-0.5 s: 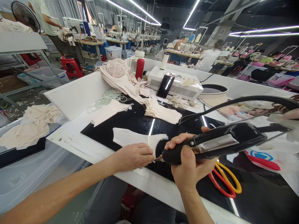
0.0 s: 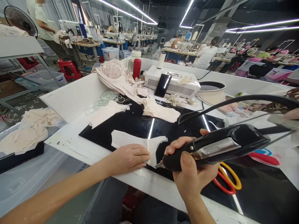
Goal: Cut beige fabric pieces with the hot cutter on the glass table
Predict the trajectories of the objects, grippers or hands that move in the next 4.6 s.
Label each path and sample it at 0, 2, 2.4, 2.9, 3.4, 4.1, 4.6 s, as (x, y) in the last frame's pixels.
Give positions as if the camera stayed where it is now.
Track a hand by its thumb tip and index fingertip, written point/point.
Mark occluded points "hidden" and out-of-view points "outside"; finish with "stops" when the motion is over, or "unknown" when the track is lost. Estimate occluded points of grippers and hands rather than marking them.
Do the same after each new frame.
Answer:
black handheld hot cutter: (214, 147) (215, 122) (218, 122) (219, 123) (221, 125) (224, 130) (221, 131)
beige fabric piece: (139, 143) (131, 149) (132, 149) (132, 149) (131, 149) (130, 148) (133, 149)
left hand: (147, 165)/(152, 160) (166, 147)/(162, 151) (167, 148)/(163, 152) (167, 148)/(164, 152) (167, 150)/(165, 153) (162, 151)/(160, 152) (159, 152)/(162, 154)
right hand: (179, 149)/(203, 133) (190, 125)/(203, 121) (194, 125)/(206, 121) (193, 126)/(207, 123) unknown

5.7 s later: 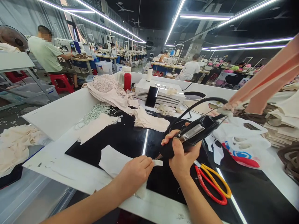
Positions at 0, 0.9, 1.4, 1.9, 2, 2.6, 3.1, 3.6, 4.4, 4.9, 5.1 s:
black handheld hot cutter: (191, 135) (201, 139) (194, 142) (200, 142) (200, 142) (203, 148) (207, 156) (208, 158) (194, 142) (189, 140) (190, 142)
beige fabric piece: (124, 165) (124, 164) (124, 164) (124, 164) (125, 164) (125, 162) (129, 159) (130, 158) (132, 156) stops
left hand: (149, 166)/(157, 167) (146, 166)/(156, 167) (147, 167)/(155, 166) (145, 166)/(155, 168) (145, 166)/(154, 167) (135, 172)/(145, 174) (145, 169)/(148, 169) (159, 204)/(157, 172) (159, 205)/(157, 173) (158, 200)/(155, 172) (155, 197)/(153, 170)
right hand: (171, 136)/(183, 132) (182, 138)/(195, 130) (176, 143)/(190, 131) (180, 141)/(194, 133) (179, 142)/(193, 135) (179, 146)/(194, 142) (180, 154)/(202, 141) (181, 155)/(201, 143) (174, 141)/(190, 131) (169, 139)/(184, 131) (169, 141)/(186, 131)

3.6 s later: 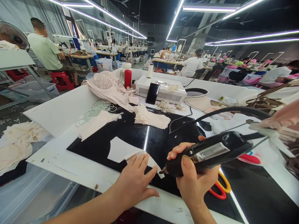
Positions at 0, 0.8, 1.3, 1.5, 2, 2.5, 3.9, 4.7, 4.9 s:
black handheld hot cutter: (208, 153) (194, 137) (190, 136) (190, 138) (186, 133) (184, 130) (213, 154) (207, 154) (208, 154)
beige fabric piece: (131, 154) (132, 152) (132, 152) (132, 151) (132, 152) (132, 152) (136, 157) (135, 158) (134, 159)
left hand: (159, 197)/(157, 168) (159, 198)/(157, 168) (158, 194)/(155, 168) (155, 191)/(154, 166) (155, 194)/(154, 167) (155, 193)/(153, 167) (136, 169)/(141, 170) (135, 171)/(140, 172) (135, 173)/(138, 179)
right hand: (181, 151)/(201, 138) (174, 137)/(191, 127) (169, 135)/(185, 127) (169, 137)/(187, 127) (167, 133)/(185, 122) (165, 131)/(182, 121) (186, 153)/(204, 139) (181, 153)/(200, 139) (180, 153)/(199, 140)

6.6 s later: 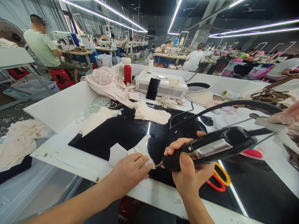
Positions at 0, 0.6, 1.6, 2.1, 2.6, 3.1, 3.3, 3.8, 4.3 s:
black handheld hot cutter: (208, 149) (208, 149) (201, 140) (195, 137) (190, 134) (196, 144) (200, 146) (201, 144) (191, 139)
beige fabric piece: (133, 153) (133, 153) (132, 153) (132, 152) (132, 151) (134, 160) (137, 159) (138, 158) (140, 159)
left hand: (148, 172)/(152, 165) (146, 173)/(150, 165) (144, 173)/(151, 167) (144, 176)/(151, 167) (145, 179)/(151, 167) (148, 191)/(152, 172) (144, 186)/(150, 168) (141, 181)/(148, 168) (143, 183)/(149, 167)
right hand: (180, 148)/(198, 134) (178, 149)/(196, 134) (175, 141)/(193, 127) (172, 138)/(189, 126) (168, 135)/(185, 124) (170, 143)/(187, 130) (172, 147)/(189, 133) (174, 144)/(192, 130) (168, 138)/(184, 126)

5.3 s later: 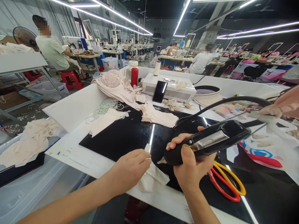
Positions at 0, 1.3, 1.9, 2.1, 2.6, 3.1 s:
black handheld hot cutter: (207, 142) (194, 139) (187, 134) (187, 133) (194, 129) (213, 125)
left hand: (146, 164)/(151, 166) (134, 161)/(148, 164) (134, 161)/(150, 163) (134, 161)/(149, 163) (136, 159)/(150, 160) (160, 171)/(159, 170)
right hand: (181, 142)/(198, 130) (171, 139)/(184, 133) (166, 135)/(179, 131) (167, 134)/(180, 130) (170, 132)/(182, 130) (198, 146)/(201, 131)

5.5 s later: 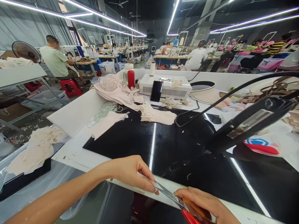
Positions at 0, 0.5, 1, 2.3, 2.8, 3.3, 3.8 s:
beige fabric piece: (147, 180) (147, 182) (147, 185) hidden (155, 164) (139, 147) (155, 99)
red and yellow scissors: hidden hidden (184, 210) hidden hidden (211, 153) (211, 153)
left hand: (155, 193)/(159, 193) (155, 195)/(158, 194) (157, 201)/(160, 199) (159, 192)/(161, 196) (155, 170)/(152, 174) (142, 131)/(138, 135) (145, 96)/(146, 99)

